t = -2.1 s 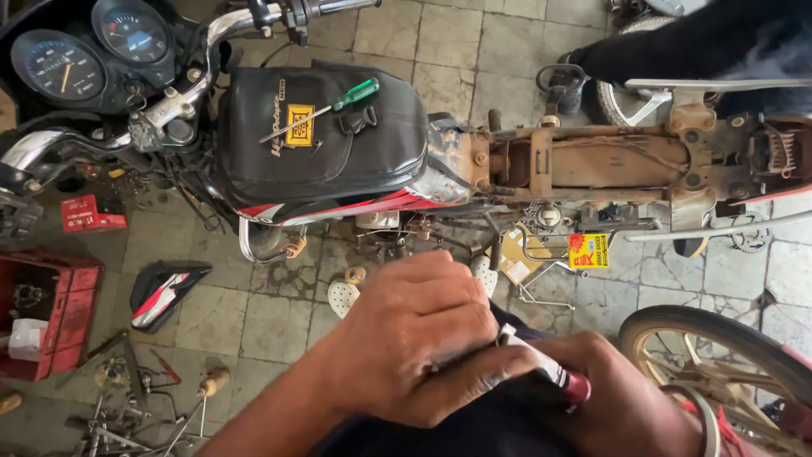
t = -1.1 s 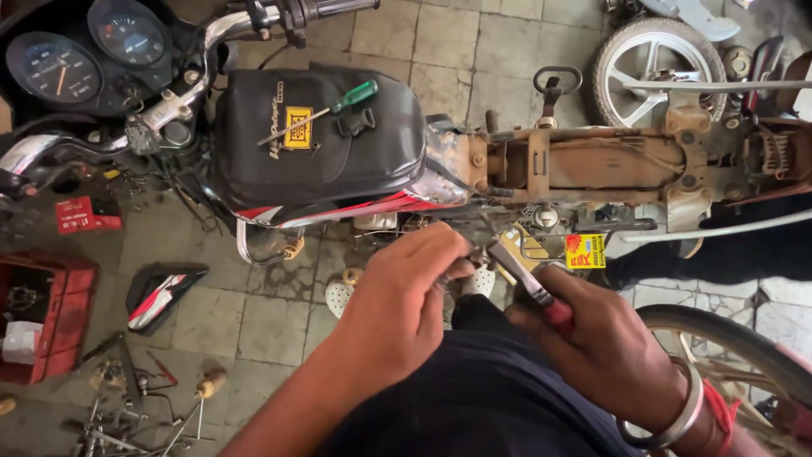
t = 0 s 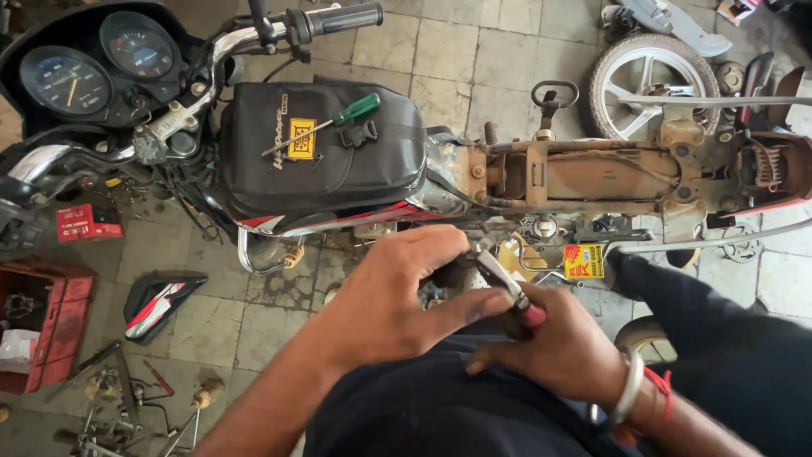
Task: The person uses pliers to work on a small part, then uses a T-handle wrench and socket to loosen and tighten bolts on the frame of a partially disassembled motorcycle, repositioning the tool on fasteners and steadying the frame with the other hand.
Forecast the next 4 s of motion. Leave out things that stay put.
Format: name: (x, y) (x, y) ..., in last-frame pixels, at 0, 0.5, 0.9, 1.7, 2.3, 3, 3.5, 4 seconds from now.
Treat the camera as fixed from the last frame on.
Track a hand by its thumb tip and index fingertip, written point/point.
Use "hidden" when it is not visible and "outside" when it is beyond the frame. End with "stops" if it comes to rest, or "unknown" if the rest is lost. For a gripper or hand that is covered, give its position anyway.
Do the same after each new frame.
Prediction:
red-handled pliers: (518, 301) (495, 303) (493, 303) (514, 294) (513, 298) (522, 302) (517, 287) (548, 282)
small dark metal part: (454, 270) (435, 270) (443, 257) (447, 261) (451, 260) (448, 279) (458, 258) (413, 236)
left hand: (489, 305)/(460, 285) (470, 259)/(441, 282) (446, 256)/(434, 269) (468, 262)/(470, 260) (465, 268)/(456, 272) (480, 279)/(478, 272) (471, 271)/(457, 273) (423, 255)/(433, 234)
right hand: (473, 365)/(493, 323) (456, 328)/(470, 313) (476, 359)/(484, 334) (503, 317)/(500, 294) (497, 320)/(491, 302) (478, 328)/(491, 282) (485, 295)/(502, 287) (527, 319)/(513, 320)

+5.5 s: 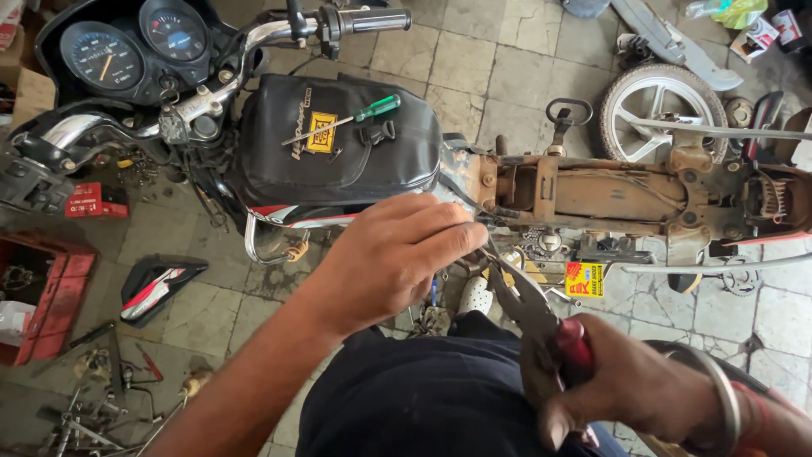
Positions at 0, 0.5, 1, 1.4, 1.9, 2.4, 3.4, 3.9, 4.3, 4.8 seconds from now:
red-handled pliers: (548, 333) (539, 328) (539, 322) (541, 317) (544, 299) (534, 275) (530, 257) (520, 249) (513, 246) (507, 239)
small dark metal part: (480, 249) (472, 251) (474, 245) (476, 250) (464, 246) (442, 238) (434, 217) (433, 208) (425, 207) (422, 195)
left hand: (448, 255)/(480, 231) (479, 244)/(496, 226) (475, 229)/(493, 220) (481, 236)/(498, 229) (491, 242)/(493, 239) (465, 220)/(473, 221) (455, 199)/(461, 200) (450, 191)/(458, 192) (436, 187)/(445, 207) (430, 175)/(441, 196)
right hand: (538, 441)/(555, 413) (516, 389)/(550, 398) (525, 351)/(549, 371) (526, 349)/(550, 376) (504, 317)/(547, 324) (551, 274)/(559, 274) (549, 267)/(542, 216) (536, 259)/(535, 234) (524, 252)/(534, 240) (517, 242)/(529, 241)

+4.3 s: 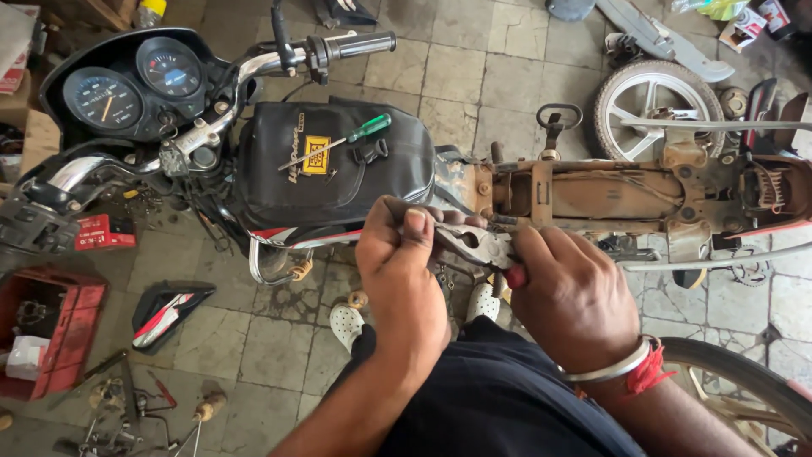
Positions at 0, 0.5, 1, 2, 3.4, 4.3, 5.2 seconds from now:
red-handled pliers: (502, 258) (497, 251) (502, 245) (493, 244) (438, 278) (443, 281) (430, 254)
small dark metal part: (412, 226) (410, 214) (424, 209) (419, 208) (345, 181) (372, 199) (302, 222)
left hand: (422, 206)/(432, 225) (417, 194)/(428, 214) (423, 189)/(438, 201) (420, 194)/(432, 203) (328, 167)/(344, 168) (360, 194)/(377, 189) (295, 214)/(297, 209)
right hand: (514, 262)/(523, 251) (506, 253)/(517, 252) (509, 253)/(517, 239) (503, 248)/(510, 239) (479, 352)/(412, 300) (443, 288)/(446, 317) (428, 284)/(434, 277)

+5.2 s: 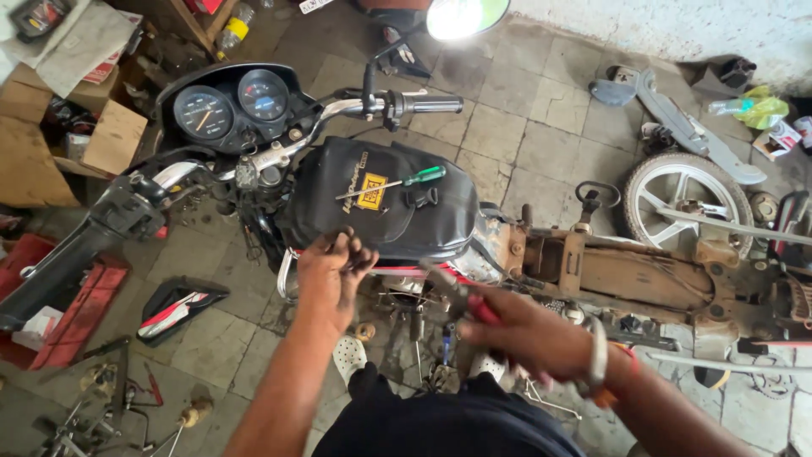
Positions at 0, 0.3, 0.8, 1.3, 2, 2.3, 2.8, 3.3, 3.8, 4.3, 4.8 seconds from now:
red-handled pliers: (472, 302) (428, 206) (372, 169) (379, 160) (379, 160) (379, 160) (379, 160) (379, 160) (379, 160) hidden hidden
small dark metal part: (351, 249) (346, 224) (359, 213) (347, 220) (356, 228) (390, 255) (520, 433) outside outside (757, 361) outside
small metal bolt: (384, 211) hidden hidden hidden hidden hidden outside outside outside outside outside
left hand: (347, 240)/(350, 236) (365, 221)/(349, 224) (369, 205)/(352, 225) (358, 216)/(348, 217) (376, 226)/(373, 225) (396, 256)/(405, 256) (540, 441)/(539, 427) outside outside (778, 363)/(764, 377) outside
right hand: (467, 331)/(471, 324) (427, 226)/(438, 208) (378, 180)/(364, 155) (393, 194)/(376, 185) (405, 228)/(407, 210) (434, 300)/(448, 286) outside outside outside outside outside

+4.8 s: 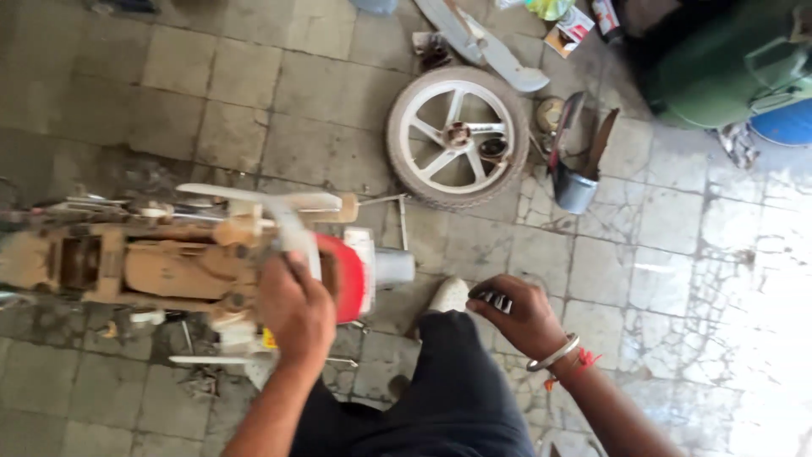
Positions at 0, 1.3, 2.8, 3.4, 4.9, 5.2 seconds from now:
small dark metal part: (294, 265) (501, 142) (396, 339) outside hidden hidden
T-handle socket wrench: (326, 324) (326, 324) (326, 324) (326, 324) (312, 361) (283, 399)
left hand: (299, 254)/(297, 261) (501, 121)/(509, 140) (409, 323)/(407, 331) (315, 455)/(334, 443) unknown
right hand: (471, 306)/(477, 296) (627, 170)/(626, 167) (422, 320)/(415, 312) (388, 380)/(390, 369) (335, 361)/(333, 355) (308, 394)/(319, 391)

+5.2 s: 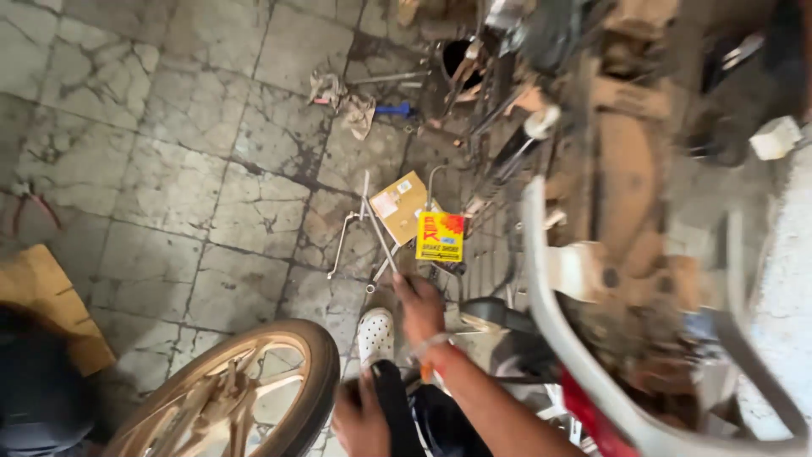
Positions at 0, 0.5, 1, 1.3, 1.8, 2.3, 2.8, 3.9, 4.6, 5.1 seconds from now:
small dark metal part: hidden (522, 295) (584, 294) (547, 287) (540, 273) (559, 248) (583, 262) (588, 278) (591, 271) (595, 260)
T-handle socket wrench: (379, 234) outside outside outside outside (759, 256) (693, 238) (672, 218) (692, 206) (720, 204)
left hand: (369, 369)/(366, 385) (569, 283)/(543, 307) (620, 292)/(584, 295) (576, 285)/(543, 289) (560, 265)/(541, 276) (583, 242)/(567, 244) (602, 253)/(589, 256) (616, 274)/(593, 269) (623, 275)/(596, 267) (630, 268)/(600, 251)
right hand: (397, 279)/(394, 287) outside outside outside outside (789, 103)/(723, 131) (718, 102)/(668, 131) (623, 145)/(655, 149) (701, 160)/(653, 163) (696, 193)/(672, 176)

